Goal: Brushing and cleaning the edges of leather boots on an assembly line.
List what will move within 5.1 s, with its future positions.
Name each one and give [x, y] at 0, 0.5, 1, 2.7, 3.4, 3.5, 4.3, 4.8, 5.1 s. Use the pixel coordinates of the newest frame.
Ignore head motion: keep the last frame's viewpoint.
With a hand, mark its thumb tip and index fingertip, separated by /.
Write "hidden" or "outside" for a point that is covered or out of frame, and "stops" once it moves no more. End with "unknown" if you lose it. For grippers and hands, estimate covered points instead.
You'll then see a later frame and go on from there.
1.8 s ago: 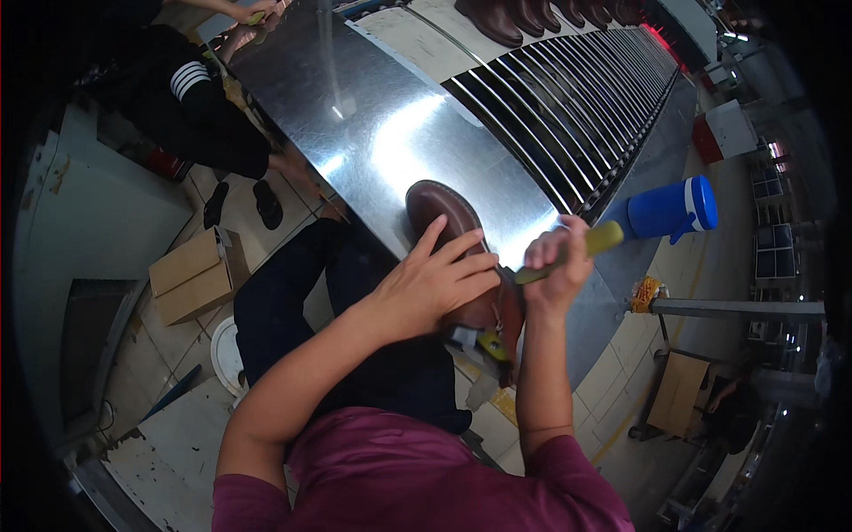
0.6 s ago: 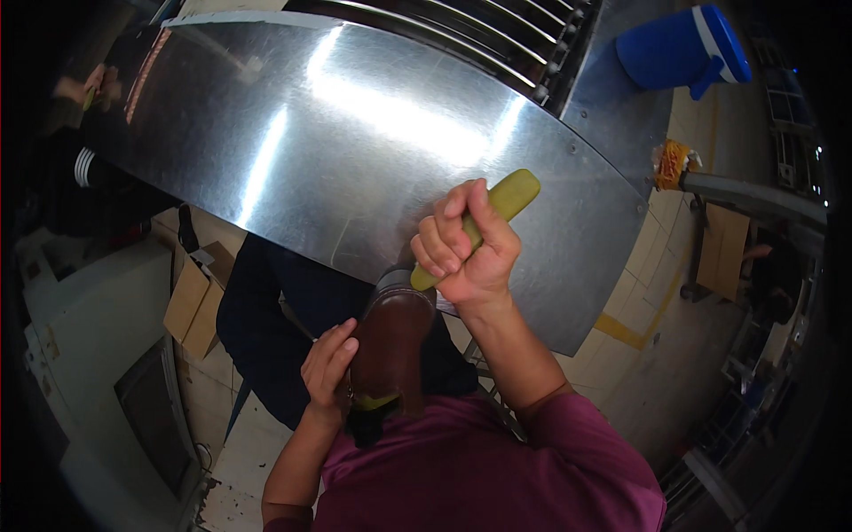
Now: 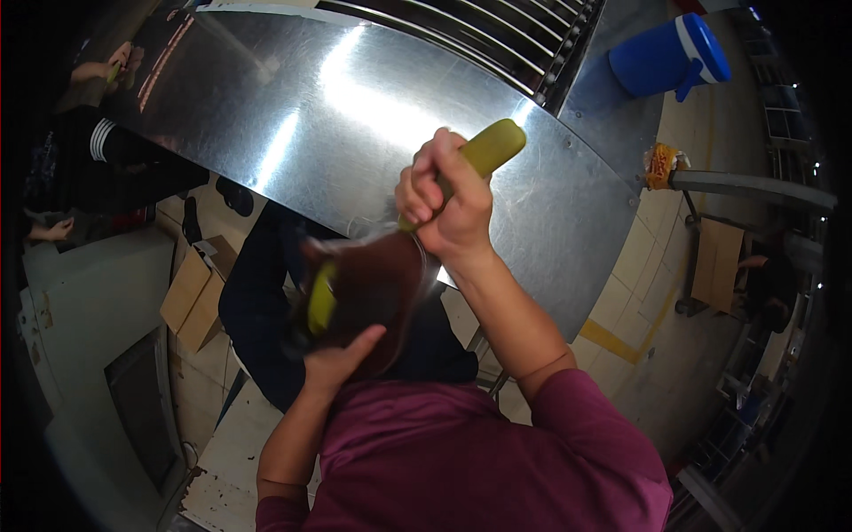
brown leather ankle boot: [369, 295] [417, 220] [414, 222] [417, 191] [457, 232] [455, 233] [457, 210] [444, 205] [418, 224]
olive-green edge cleaning stick: [462, 170] [547, 133] [543, 213] [541, 267] [593, 250] [582, 253] [577, 221] [555, 248] [463, 307]
left hand: [380, 321]/[337, 277] [420, 214]/[417, 195] [424, 207]/[423, 190] [437, 183]/[386, 155] [446, 275]/[500, 266] [448, 288]/[495, 278] [456, 264]/[507, 247] [460, 285]/[409, 197] [451, 337]/[371, 241]
right hand: [446, 135]/[430, 167] [560, 92]/[532, 109] [556, 170]/[517, 183] [571, 226]/[549, 214] [599, 215]/[594, 199] [581, 220]/[577, 203] [557, 201]/[552, 193] [533, 231]/[533, 221] [441, 300]/[452, 266]

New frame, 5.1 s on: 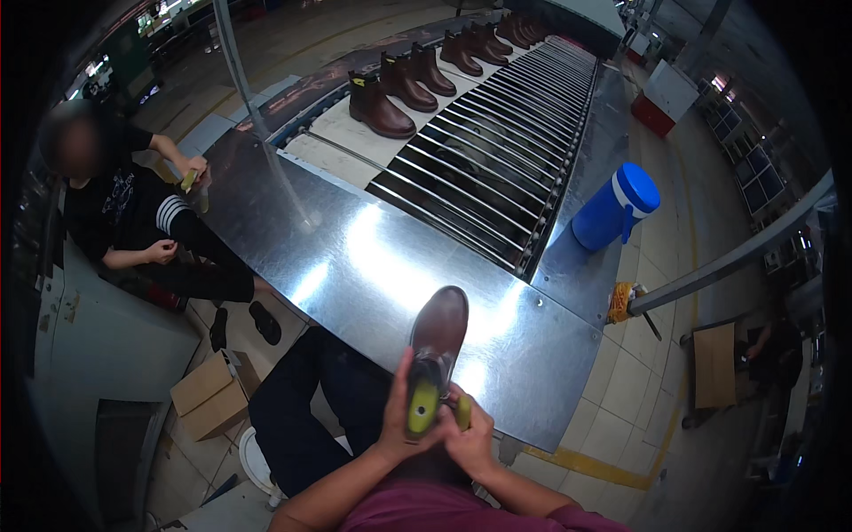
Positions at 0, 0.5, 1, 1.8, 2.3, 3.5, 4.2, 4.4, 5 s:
brown leather ankle boot: [434, 352] [424, 356] [407, 371] [423, 375] [427, 375] [434, 368] [360, 383] [205, 480] hidden
olive-green edge cleaning stick: [463, 412] [507, 337] [495, 331] [501, 332] [510, 295] [498, 266] [496, 281] [485, 272] [471, 292]
left hand: [454, 431]/[403, 359] [415, 412]/[403, 360] [406, 429]/[402, 403] [423, 438]/[393, 378] [428, 439]/[406, 386] [421, 429]/[405, 375] [352, 386]/[331, 369] [211, 494]/[197, 484] unknown
right hand: [447, 407]/[456, 384] [509, 311]/[501, 308] [501, 297]/[489, 298] [510, 301]/[498, 301] [514, 263]/[503, 266] [499, 238]/[493, 243] [502, 249]/[501, 248] [491, 243]/[495, 247] [484, 251]/[489, 270]

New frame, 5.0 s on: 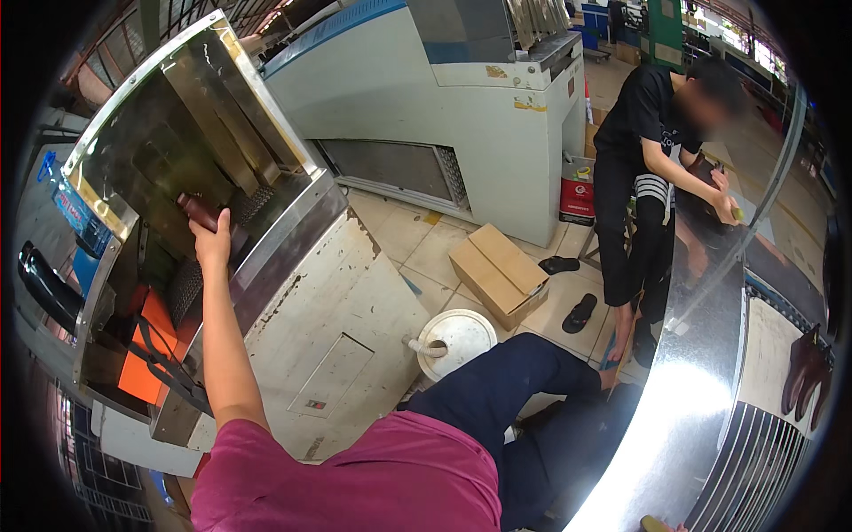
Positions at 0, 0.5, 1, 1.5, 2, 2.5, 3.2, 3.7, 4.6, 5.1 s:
brown leather ankle boot: [206, 217] [199, 201] hidden hidden hidden hidden hidden hidden hidden hidden
olive-green edge cleaning stick: [654, 524] [654, 517] [670, 515] [668, 520] outside [676, 525] stops
left hand: [229, 210]/[193, 213] [222, 202]/[206, 207] [479, 362]/[483, 333] [515, 371]/[529, 354] [504, 420]/[517, 415] [508, 435]/[519, 431] [526, 410]/[534, 399] [517, 415]/[521, 408] [522, 417]/[524, 409] [524, 421]/[525, 413]
right hand: [689, 525]/[670, 531] [688, 521]/[680, 519] [668, 499]/[676, 495] [666, 504]/[671, 500] [680, 512]/[694, 508] [679, 498]/[688, 499] [677, 514]/[679, 504] [675, 517]/[680, 509] unknown

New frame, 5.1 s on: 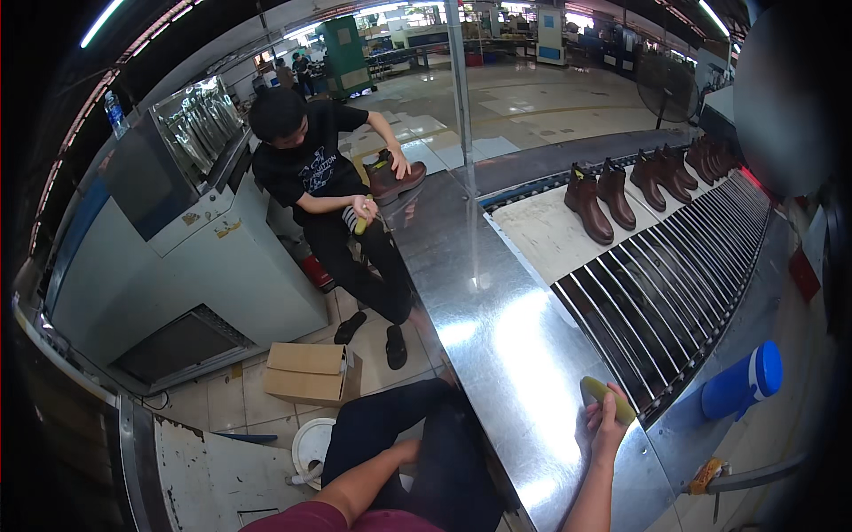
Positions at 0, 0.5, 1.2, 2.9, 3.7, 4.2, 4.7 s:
olive-green edge cleaning stick: [608, 400] [608, 399] [579, 396] hidden [568, 406] stops
brown leather ankle boot: [587, 206] [587, 206] [587, 206] [603, 196] [532, 330] [520, 357] [515, 359]
left hand: [429, 458]/[425, 453] [423, 448]/[420, 444] [538, 386]/[542, 359] [554, 386]/[547, 369] [542, 352]/[504, 304] [535, 358]/[499, 308] [542, 348]/[497, 311]
right hand: [609, 394]/[608, 385] [609, 393]/[607, 383] [618, 394]/[611, 386] [601, 215]/[617, 200] [530, 378]/[563, 344] [587, 462]/[613, 441] [582, 452]/[610, 436]

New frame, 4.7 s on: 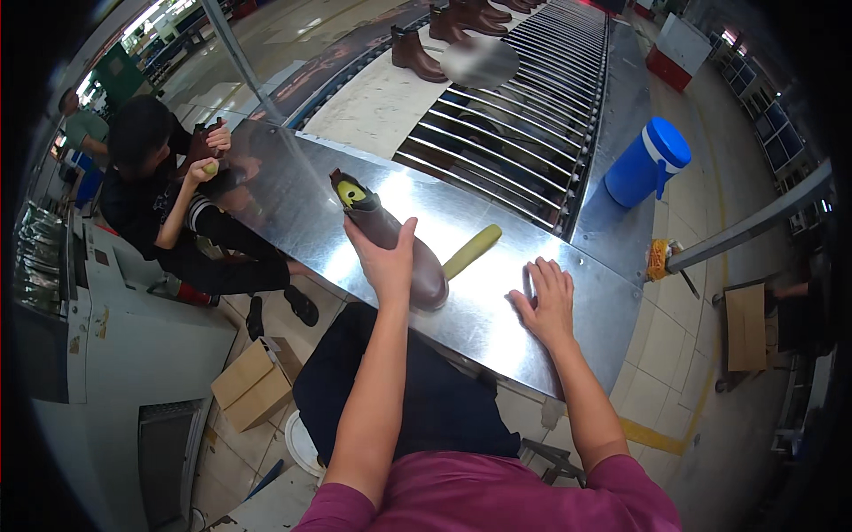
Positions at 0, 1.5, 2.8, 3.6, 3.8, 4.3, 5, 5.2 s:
olive-green edge cleaning stick: [471, 251] [471, 251] [450, 248] [488, 284] [488, 287] [474, 273] [477, 282] [469, 281]
brown leather ankle boot: [394, 249] [368, 248] [382, 325] [402, 357] [401, 355] [403, 355] [413, 354] [409, 349]
left hand: [409, 224]/[348, 217] [376, 225]/[338, 203] [383, 358]/[363, 325] [392, 387]/[385, 338] [392, 388]/[384, 339] [397, 391]/[386, 343] [386, 383]/[397, 351] [384, 382]/[399, 350]
right hand: [514, 295]/[531, 267] [511, 285]/[527, 264] [442, 256]/[442, 229] [493, 244]/[476, 239] [495, 252]/[479, 254] [493, 254]/[480, 260] [500, 257]/[483, 276] [497, 256]/[481, 274]

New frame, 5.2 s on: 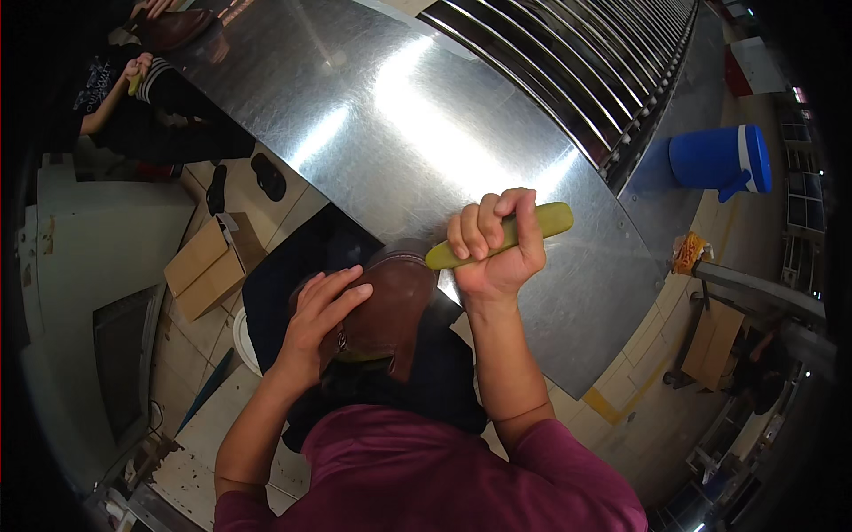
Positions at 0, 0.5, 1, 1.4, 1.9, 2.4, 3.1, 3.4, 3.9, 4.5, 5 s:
olive-green edge cleaning stick: [501, 235] [516, 233] [590, 285] [575, 247] [537, 213] [621, 268] [570, 172] [539, 133] [574, 222] [567, 205] [565, 321]
brown leather ankle boot: [382, 310] [381, 314] [445, 283] [436, 281] [428, 276] [448, 265] [449, 243] [443, 244] [444, 248] [431, 249] [439, 249]
left hand: [342, 321]/[368, 287] [362, 329]/[395, 298] [418, 311]/[455, 290] [418, 321]/[445, 300] [419, 325]/[452, 308] [432, 283]/[466, 251] [455, 259]/[432, 220] [448, 256]/[439, 227] [453, 260]/[447, 238] [428, 252]/[429, 234] [431, 246]/[431, 238]
right hand: [539, 197]/[509, 215] [501, 211]/[486, 231] [602, 258]/[580, 238] [566, 225]/[538, 208] [503, 197]/[488, 188] [642, 239]/[623, 225] [583, 139]/[555, 132] [536, 96]/[516, 108] [592, 191]/[557, 210] [556, 170]/[530, 190] [540, 314]/[525, 315]

